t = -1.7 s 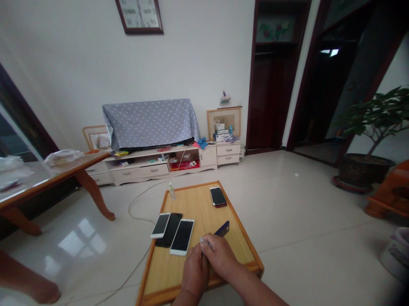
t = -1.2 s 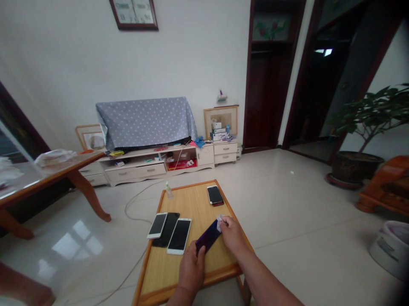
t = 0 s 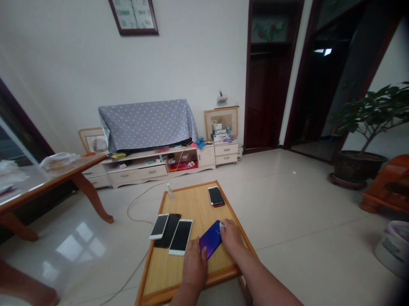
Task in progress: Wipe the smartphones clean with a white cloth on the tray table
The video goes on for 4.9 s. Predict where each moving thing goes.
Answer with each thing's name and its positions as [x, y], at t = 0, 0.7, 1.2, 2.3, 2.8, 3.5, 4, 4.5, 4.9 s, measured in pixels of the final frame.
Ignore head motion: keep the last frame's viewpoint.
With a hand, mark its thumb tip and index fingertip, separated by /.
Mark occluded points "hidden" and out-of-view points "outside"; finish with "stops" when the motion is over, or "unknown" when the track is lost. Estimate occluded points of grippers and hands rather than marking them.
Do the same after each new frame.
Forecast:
small white cloth: [222, 225] [225, 228] [208, 245] [200, 244] [197, 254] [212, 229] [210, 230] [205, 236] [208, 235]
left hand: [203, 247]/[201, 239] [211, 263]/[201, 241] [205, 260]/[200, 245] [201, 263]/[196, 246] [198, 262]/[196, 244] [204, 263]/[195, 242] stops
right hand: [224, 228]/[220, 225] [228, 228]/[226, 227] [212, 250]/[209, 254] [202, 256]/[199, 248] [196, 262]/[190, 252] [209, 237]/[208, 230] [209, 240]/[207, 232] [206, 247]/[202, 238] [211, 245]/[205, 237]

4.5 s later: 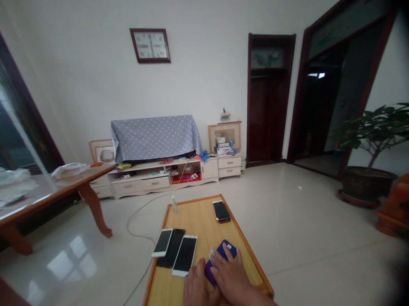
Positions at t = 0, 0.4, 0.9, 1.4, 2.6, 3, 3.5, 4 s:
small white cloth: [213, 254] [217, 253] [213, 265] [214, 269] [225, 252] [214, 262] [217, 257] [225, 248]
right hand: [215, 266]/[209, 256] [220, 264]/[213, 255] [220, 276]/[212, 267] [222, 282]/[214, 273] [229, 262]/[222, 258] [219, 273]/[211, 267] [219, 268]/[216, 262] [221, 262]/[218, 253]

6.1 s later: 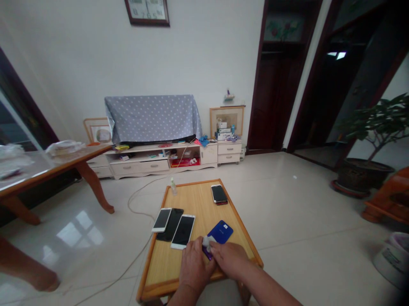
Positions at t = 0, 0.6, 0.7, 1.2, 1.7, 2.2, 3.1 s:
small white cloth: [208, 243] [212, 228] [216, 225] [221, 228] [219, 237] [221, 233] [219, 240]
right hand: [212, 248]/[211, 245] [218, 232]/[216, 227] [222, 228]/[222, 223] [230, 231]/[229, 235] [226, 229]/[223, 232] [226, 233]/[222, 236] [224, 243]/[220, 246]

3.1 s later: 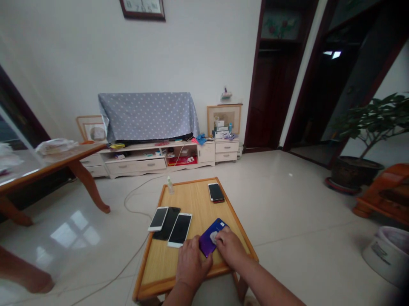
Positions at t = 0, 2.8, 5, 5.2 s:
small white cloth: [215, 237] hidden [203, 238] [213, 227]

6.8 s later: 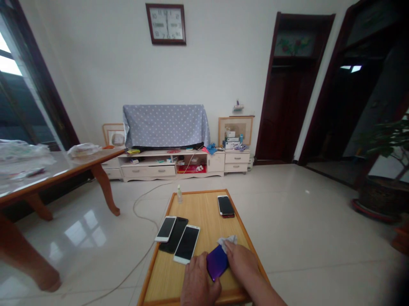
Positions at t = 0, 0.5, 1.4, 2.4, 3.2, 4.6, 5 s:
small white cloth: [227, 242] [230, 247] [238, 249] [228, 254] [224, 251] [213, 247] [222, 247]
right hand: [227, 250]/[223, 248] [232, 257]/[227, 247] [243, 247]/[239, 248] [236, 256]/[231, 255] [227, 258]/[223, 262] [218, 249]/[214, 252] [227, 253]/[223, 255]

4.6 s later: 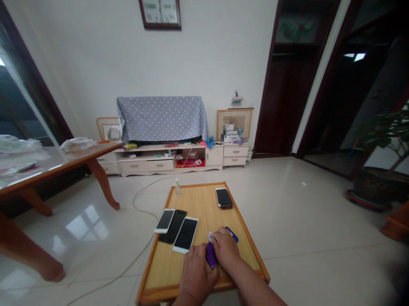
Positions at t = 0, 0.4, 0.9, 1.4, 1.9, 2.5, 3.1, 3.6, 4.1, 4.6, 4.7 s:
small white cloth: [211, 237] [220, 238] [230, 239] [234, 234] [236, 234] [234, 231] [233, 232] [232, 228] [220, 237] [219, 239] [231, 231]
left hand: [213, 267]/[210, 251] [213, 266]/[209, 250] [213, 266]/[209, 250] [213, 265]/[211, 249] [214, 264]/[211, 248] [214, 258]/[208, 245] [213, 261]/[207, 246] [210, 258]/[207, 244] stops
right hand: [216, 240]/[212, 243] [224, 243]/[221, 245] [233, 243]/[230, 244] [238, 238]/[234, 237] [241, 235]/[238, 233] [234, 232]/[236, 232] [234, 227]/[234, 232] [234, 223]/[232, 226] [223, 232]/[222, 236] [222, 234]/[221, 238] [231, 226]/[230, 231]

